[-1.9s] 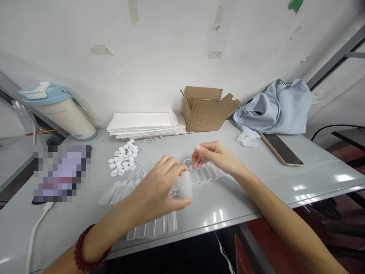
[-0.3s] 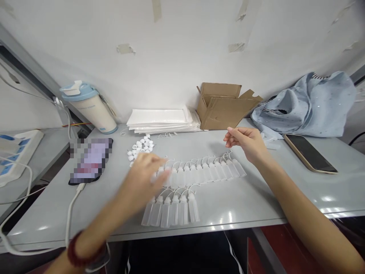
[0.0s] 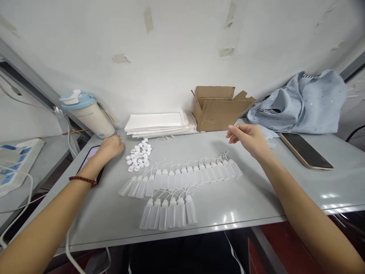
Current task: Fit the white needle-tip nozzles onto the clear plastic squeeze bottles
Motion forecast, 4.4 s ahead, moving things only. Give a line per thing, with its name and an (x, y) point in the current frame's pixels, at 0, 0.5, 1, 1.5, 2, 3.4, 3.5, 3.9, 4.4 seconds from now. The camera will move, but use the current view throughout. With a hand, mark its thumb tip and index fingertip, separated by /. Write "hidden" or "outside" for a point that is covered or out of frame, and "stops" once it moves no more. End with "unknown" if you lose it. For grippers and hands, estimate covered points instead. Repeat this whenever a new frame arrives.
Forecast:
clear plastic squeeze bottle: hidden hidden hidden hidden (245, 137) (194, 174) (194, 175) (195, 176) (193, 168)
thin clear tether ring: hidden (146, 140) (161, 150) (165, 148) (170, 150) (188, 168) (190, 170) (191, 172) (190, 161)
left hand: (125, 138)/(124, 144) (146, 141)/(144, 145) (162, 150)/(160, 153) (165, 149)/(163, 150) (168, 149)/(168, 148) (182, 163)/(188, 166) (183, 164)/(188, 167) (186, 167)/(189, 168) (183, 166)/(187, 158)
right hand: (227, 125)/(228, 136) (242, 124)/(242, 133) (259, 133)/(254, 131) (254, 133)/(257, 133) (249, 137)/(242, 136) (191, 176)/(189, 163) (190, 177)/(188, 163) (190, 177)/(184, 162) (190, 166)/(189, 160)

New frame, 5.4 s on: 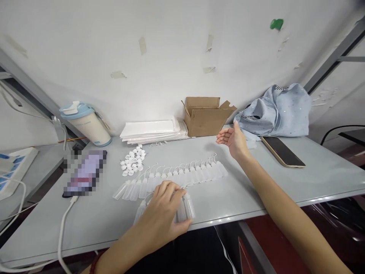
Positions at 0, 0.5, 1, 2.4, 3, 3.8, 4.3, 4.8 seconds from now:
clear plastic squeeze bottle: hidden hidden hidden hidden hidden (245, 144) (213, 146) (183, 161)
thin clear tether ring: hidden hidden hidden hidden hidden (161, 145) (165, 149) (176, 159)
left hand: (187, 217)/(189, 196) (185, 219)/(188, 202) (183, 221)/(188, 204) (159, 147)/(162, 145) (159, 150)/(165, 149) (155, 153)/(162, 150) (161, 154)/(165, 148) (173, 163)/(175, 160)
right hand: (239, 117)/(222, 133) (239, 116)/(222, 133) (225, 126)/(222, 135) (234, 137)/(232, 137) (249, 143)/(247, 138) (244, 146)/(247, 142) (208, 146)/(207, 144) (188, 163)/(184, 159)

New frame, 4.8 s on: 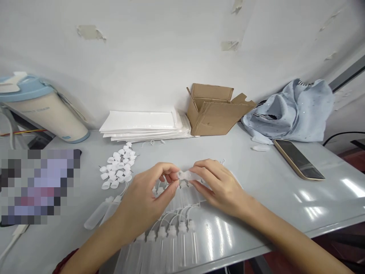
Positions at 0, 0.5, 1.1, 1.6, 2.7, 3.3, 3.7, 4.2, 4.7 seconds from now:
clear plastic squeeze bottle: (189, 176) (189, 176) (193, 182) (191, 183) (193, 184) (193, 189) (199, 201) (210, 201) (208, 250)
thin clear tether ring: (180, 174) (181, 176) (186, 179) (185, 177) (189, 172) (191, 172) (194, 178) (201, 176) hidden
left hand: (175, 180)/(177, 176) (177, 179)/(180, 182) (181, 183)/(187, 183) (183, 183)/(187, 181) (181, 189)/(191, 184) (186, 194)/(194, 181) (195, 205)/(202, 191) (203, 203)/(213, 189) (205, 257)/(210, 241)
right hand: (195, 179)/(190, 172) (194, 180)/(189, 172) (193, 187)/(188, 173) (194, 190)/(184, 177) (195, 183)/(181, 185) (196, 181)/(178, 177) (202, 192)/(192, 198) (215, 199)/(201, 198) (239, 144)/(232, 142)

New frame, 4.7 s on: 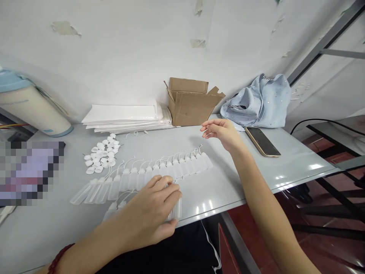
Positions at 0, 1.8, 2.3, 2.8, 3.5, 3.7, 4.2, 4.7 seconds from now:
clear plastic squeeze bottle: hidden hidden (187, 134) (191, 134) (162, 169) (164, 166) (166, 165) (170, 167)
clear plastic squeeze bottle: hidden hidden (177, 140) (173, 132) stops
thin clear tether ring: hidden (120, 130) (135, 146) (142, 149) (156, 159) (161, 157) (163, 154) (170, 153)
left hand: (176, 214)/(181, 203) (115, 130)/(118, 134) (124, 147)/(130, 149) (135, 151)/(134, 154) (147, 158)/(150, 161) (149, 159)/(154, 161) (151, 162)/(158, 158) (166, 174)/(166, 157)

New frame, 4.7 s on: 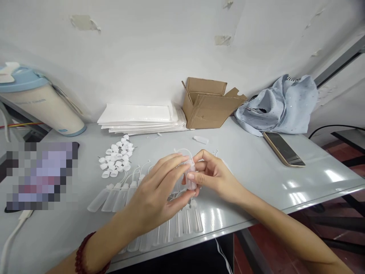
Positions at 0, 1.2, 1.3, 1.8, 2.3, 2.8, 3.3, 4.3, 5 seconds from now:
clear plastic squeeze bottle: (190, 176) (206, 219) (206, 213) (206, 216) stops
clear plastic squeeze bottle: (201, 139) (204, 141) (203, 139) (200, 140) (201, 144) (188, 151) (173, 163) (178, 156) (180, 158)
thin clear tether ring: (190, 161) hidden hidden (203, 199) (203, 199) (203, 199) hidden hidden hidden
thin clear tether ring: hidden hidden hidden hidden hidden (161, 145) (165, 158) (174, 154) (177, 154)
left hand: (191, 187)/(194, 169) (216, 237)/(210, 215) (210, 221)/(205, 200) (143, 144)/(150, 143) (165, 137)/(165, 135) (157, 145)/(162, 145) (158, 158)/(164, 161) (166, 166)/(177, 160) (149, 154)/(158, 153)
right hand: (187, 176)/(193, 166) (209, 142)/(205, 141) (209, 141)/(204, 141) (206, 138)/(199, 136) (203, 145)/(198, 145) (190, 152)/(188, 146) (180, 172)/(173, 166) (185, 164)/(174, 153) (184, 167)/(179, 156)

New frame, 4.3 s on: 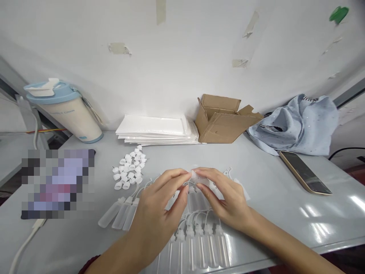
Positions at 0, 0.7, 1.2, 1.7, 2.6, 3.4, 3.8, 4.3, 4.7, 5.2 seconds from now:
clear plastic squeeze bottle: (198, 178) (199, 180) (206, 172) (202, 175) (194, 188) (198, 190) (199, 190) (196, 191) (198, 196) (202, 201)
thin clear tether ring: (192, 174) (194, 173) (202, 165) (198, 169) (187, 186) (191, 188) (190, 185) (190, 189) (190, 194) (190, 198)
white needle-tip nozzle: hidden hidden hidden hidden (182, 185) (185, 189) (186, 188) (186, 190) (186, 194) (187, 198)
left hand: (184, 187)/(196, 181) (167, 172)/(176, 171) (130, 173)/(137, 169) unknown
right hand: (201, 185)/(193, 174) (201, 188)/(197, 176) (205, 177)/(207, 169) (201, 181)/(202, 173) (194, 194)/(188, 186) (197, 194)/(191, 186) (195, 195)/(194, 185) (199, 196)/(193, 196) (199, 203)/(196, 201) (195, 210)/(192, 196)

